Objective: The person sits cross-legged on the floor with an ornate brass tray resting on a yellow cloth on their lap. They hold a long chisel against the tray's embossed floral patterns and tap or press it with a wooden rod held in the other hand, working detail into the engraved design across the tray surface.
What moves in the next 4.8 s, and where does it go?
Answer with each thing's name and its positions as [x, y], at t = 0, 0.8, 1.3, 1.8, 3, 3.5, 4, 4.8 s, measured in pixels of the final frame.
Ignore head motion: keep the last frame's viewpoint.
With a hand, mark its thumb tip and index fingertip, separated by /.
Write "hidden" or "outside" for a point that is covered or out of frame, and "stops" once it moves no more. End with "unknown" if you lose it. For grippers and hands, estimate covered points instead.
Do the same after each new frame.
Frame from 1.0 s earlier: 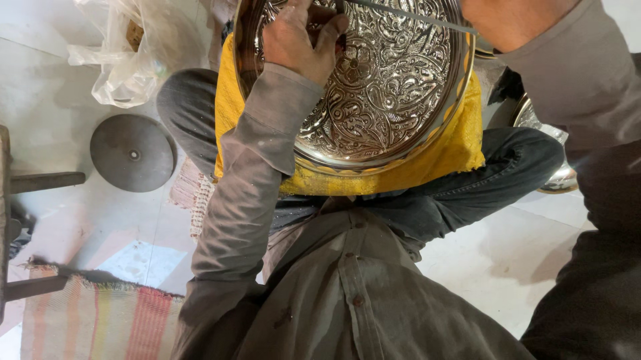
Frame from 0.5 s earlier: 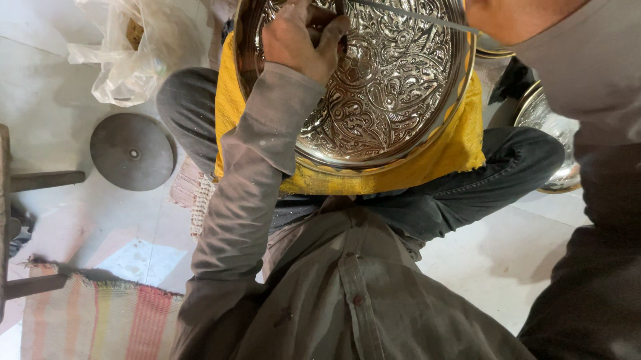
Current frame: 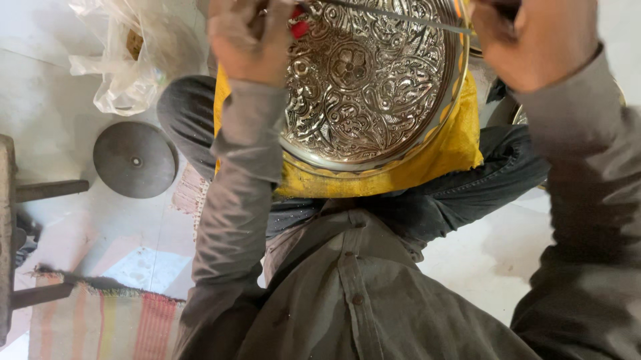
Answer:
ornate embossed brass tray: [350, 66] [344, 65] [346, 52] [353, 44] [350, 56] [347, 58] [350, 81] [344, 87]
slim metal chisel: [260, 16] [208, 4] outside [237, 41] [243, 74] hidden hidden [381, 26]
thick wooden rod: hidden [480, 55] [479, 50] [498, 25] [486, 5] [488, 10] [500, 27] [481, 53]
left hand: outside [243, 9]/[217, 15] outside [245, 50]/[230, 33] [251, 75]/[235, 52] unknown

